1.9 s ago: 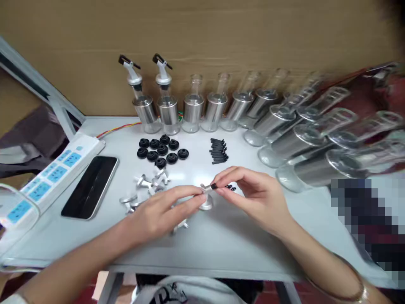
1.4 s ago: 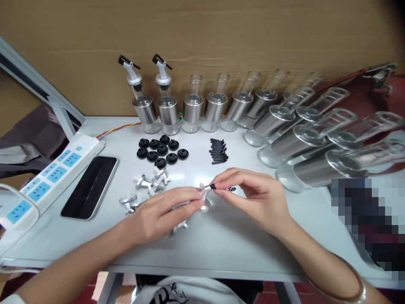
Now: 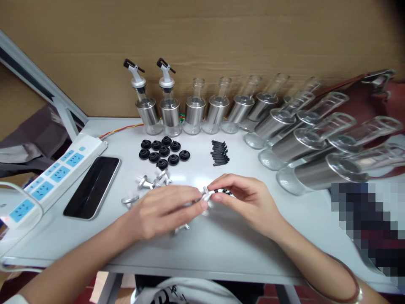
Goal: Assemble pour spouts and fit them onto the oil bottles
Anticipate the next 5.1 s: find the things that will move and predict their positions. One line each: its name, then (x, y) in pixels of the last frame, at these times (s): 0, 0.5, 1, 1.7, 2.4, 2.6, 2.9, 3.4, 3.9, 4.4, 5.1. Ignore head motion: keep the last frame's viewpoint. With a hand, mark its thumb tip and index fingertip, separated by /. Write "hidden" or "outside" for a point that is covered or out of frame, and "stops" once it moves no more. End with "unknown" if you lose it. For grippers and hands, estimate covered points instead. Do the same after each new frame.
silver spout body: (206, 198) (207, 190) (208, 190) (213, 187) (210, 192) (210, 193) (206, 196) (207, 202) (205, 204) (203, 209) (200, 211)
black ribbed stopper: (162, 164) (162, 164) (163, 165) (192, 186) (193, 190) (192, 190) (194, 195) (197, 201) (195, 205) (194, 207) (192, 210)
left hand: (189, 209)/(207, 205) (161, 160)/(163, 160) (159, 158)/(161, 161) (185, 180)/(183, 183) (190, 198)/(192, 184) (191, 197)/(194, 182) (195, 203)/(194, 189) (197, 211)/(202, 201) (196, 214)/(201, 205) (197, 214)/(194, 213) (196, 215)/(192, 218)
right hand: (209, 195)/(207, 193) (217, 185)/(216, 181) (217, 185)/(217, 180) (226, 186)/(231, 187) (220, 193)/(211, 189) (217, 194)/(208, 190) (221, 193)/(208, 195) (211, 204)/(206, 203) (207, 203)/(203, 209) (210, 210)/(205, 210) (208, 213)/(207, 220)

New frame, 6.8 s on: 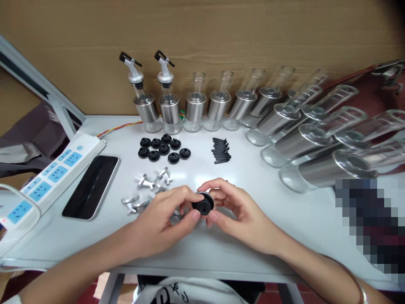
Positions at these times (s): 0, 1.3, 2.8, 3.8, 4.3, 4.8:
silver spout body: (208, 197) (202, 199) (203, 190) (199, 206) (205, 191) (201, 193)
left hand: (196, 210)/(202, 207) (192, 214)/(207, 199) (195, 206)/(201, 189) (195, 202)/(198, 196) (201, 210)/(203, 188) (200, 208)/(209, 194)
right hand: (204, 214)/(198, 197) (204, 219)/(197, 205) (202, 209)/(206, 197) (200, 217)/(200, 197) (209, 200)/(207, 194) (206, 203)/(203, 200)

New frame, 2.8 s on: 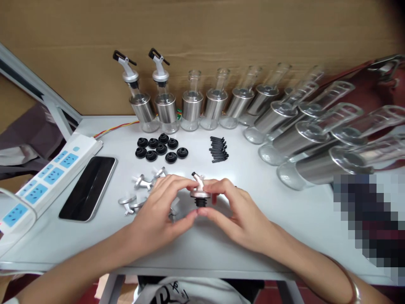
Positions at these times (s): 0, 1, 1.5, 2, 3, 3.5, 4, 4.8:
silver spout body: (200, 189) (196, 206) (202, 191) (198, 193) (198, 200) (198, 192) (203, 205) (206, 209)
small black spout cap: (194, 174) (194, 173) (195, 172) (192, 177) (191, 183) (192, 175) (196, 185) (202, 189)
black ribbed stopper: (201, 202) (201, 203) (202, 203) (195, 207) (196, 216) (196, 206) (200, 225) (201, 228)
black spout lever: (219, 160) (219, 160) (219, 160) (219, 160) (219, 161) (208, 178) (207, 184) (215, 194)
left hand: (192, 205)/(198, 189) (192, 202)/(195, 196) (198, 210)/(199, 187) (197, 208)/(206, 194) (197, 209)/(204, 204) (198, 208)/(207, 197) (206, 234)/(217, 214) (205, 237)/(218, 218)
right hand: (199, 209)/(202, 196) (197, 217)/(197, 197) (206, 199)/(204, 193) (203, 203)/(200, 200) (228, 163)/(223, 163) (220, 178)/(212, 183) (212, 186)/(203, 176) (213, 197)/(213, 188)

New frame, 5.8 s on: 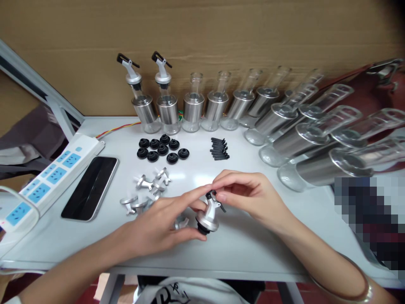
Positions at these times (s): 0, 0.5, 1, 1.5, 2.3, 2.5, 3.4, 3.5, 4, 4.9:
black ribbed stopper: (203, 229) (200, 225) (200, 229) (199, 227) (195, 228) (192, 225) (194, 225) (193, 225) (191, 222) (192, 225)
left hand: (207, 237)/(216, 182) (206, 232)/(217, 185) (205, 241)/(216, 188) (204, 236)/(214, 186) (196, 229)/(218, 190) (201, 229)/(216, 191) (204, 234)/(214, 182) (203, 234)/(213, 183) (201, 232)/(212, 184) (201, 231)/(216, 188)
right hand: (213, 197)/(210, 190) (215, 196)/(208, 191) (224, 207)/(205, 211) (222, 206)/(204, 207) (222, 207)/(200, 212) (217, 212)/(199, 217) (220, 207)/(199, 214) (218, 205)/(198, 213) (218, 205)/(197, 206) (216, 211)/(200, 212)

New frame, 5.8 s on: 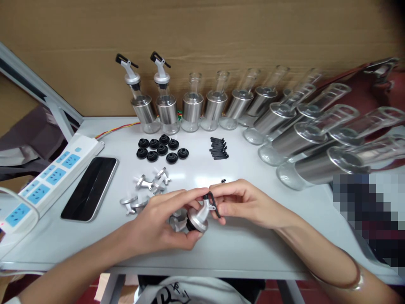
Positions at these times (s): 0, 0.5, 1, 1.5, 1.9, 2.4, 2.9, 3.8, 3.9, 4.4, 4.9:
silver spout body: (201, 216) (202, 214) (200, 211) (200, 212) (202, 218) (203, 199) (217, 162) (260, 164) (265, 164) (295, 150) (230, 154)
small black spout cap: (205, 197) (206, 194) (203, 193) (205, 194) (209, 200) hidden hidden hidden hidden hidden (237, 124)
black ribbed stopper: (190, 225) (192, 223) (191, 221) (189, 218) (191, 224) (195, 208) (210, 170) hidden hidden hidden (226, 171)
black spout lever: (213, 203) (214, 199) (213, 196) (213, 199) (214, 204) (213, 183) (222, 144) (264, 133) (272, 131) (330, 115) (248, 126)
glass oil bottle with steel sleeve: (192, 107) (192, 107) (192, 107) (192, 107) (192, 107) (192, 107) (192, 107) (201, 107) (207, 123) (237, 248) (224, 237)
left hand: (197, 226)/(215, 190) (206, 233)/(213, 185) (207, 229)/(212, 183) (205, 232)/(213, 187) (207, 239)/(217, 194) (204, 220)/(206, 176) (194, 146)/(196, 122) (198, 71)/(191, 40) (202, 73)/(192, 28) (251, 230)/(266, 203) (243, 217)/(235, 157)
right hand: (216, 211)/(198, 211) (218, 206)/(197, 209) (215, 202)/(206, 218) (215, 209)/(200, 208) (214, 223)/(210, 208) (214, 197)/(207, 197) (246, 163)/(238, 146) (286, 158)/(279, 166) (324, 151)/(300, 158) unknown

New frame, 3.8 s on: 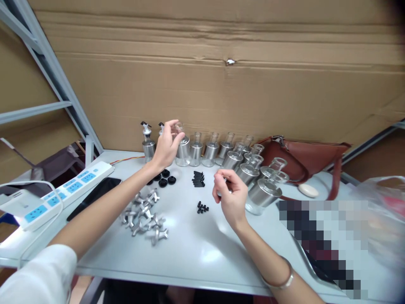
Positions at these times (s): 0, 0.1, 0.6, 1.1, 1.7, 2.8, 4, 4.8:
silver spout body: (223, 189) (225, 189) (225, 173) (198, 177) (192, 179) (191, 176) (184, 134) (184, 134)
small black spout cap: hidden hidden hidden (200, 159) (192, 163) (185, 160) (183, 128) (183, 128)
black ribbed stopper: hidden hidden hidden (196, 187) (189, 191) (190, 188) (183, 140) (183, 140)
black spout lever: (216, 165) (218, 164) (233, 157) (206, 160) (199, 165) (193, 161) (185, 128) (185, 128)
glass oil bottle with steel sleeve: (183, 149) (181, 156) (188, 216) (181, 207) (181, 207) (181, 207) (182, 152) (182, 152)
left hand: (181, 134)/(179, 123) (179, 137)/(176, 124) (195, 207)/(197, 187) (190, 196)/(182, 164) (184, 193)/(182, 167) (184, 180)/(180, 171) (178, 151)/(179, 137) (159, 187)/(154, 191)
right hand: (215, 174)/(216, 180) (224, 169)/(221, 175) (219, 181)/(204, 172) (195, 174)/(177, 165) (187, 191)/(179, 168) (190, 180)/(181, 165) (191, 179)/(184, 180) (182, 200)/(176, 202)

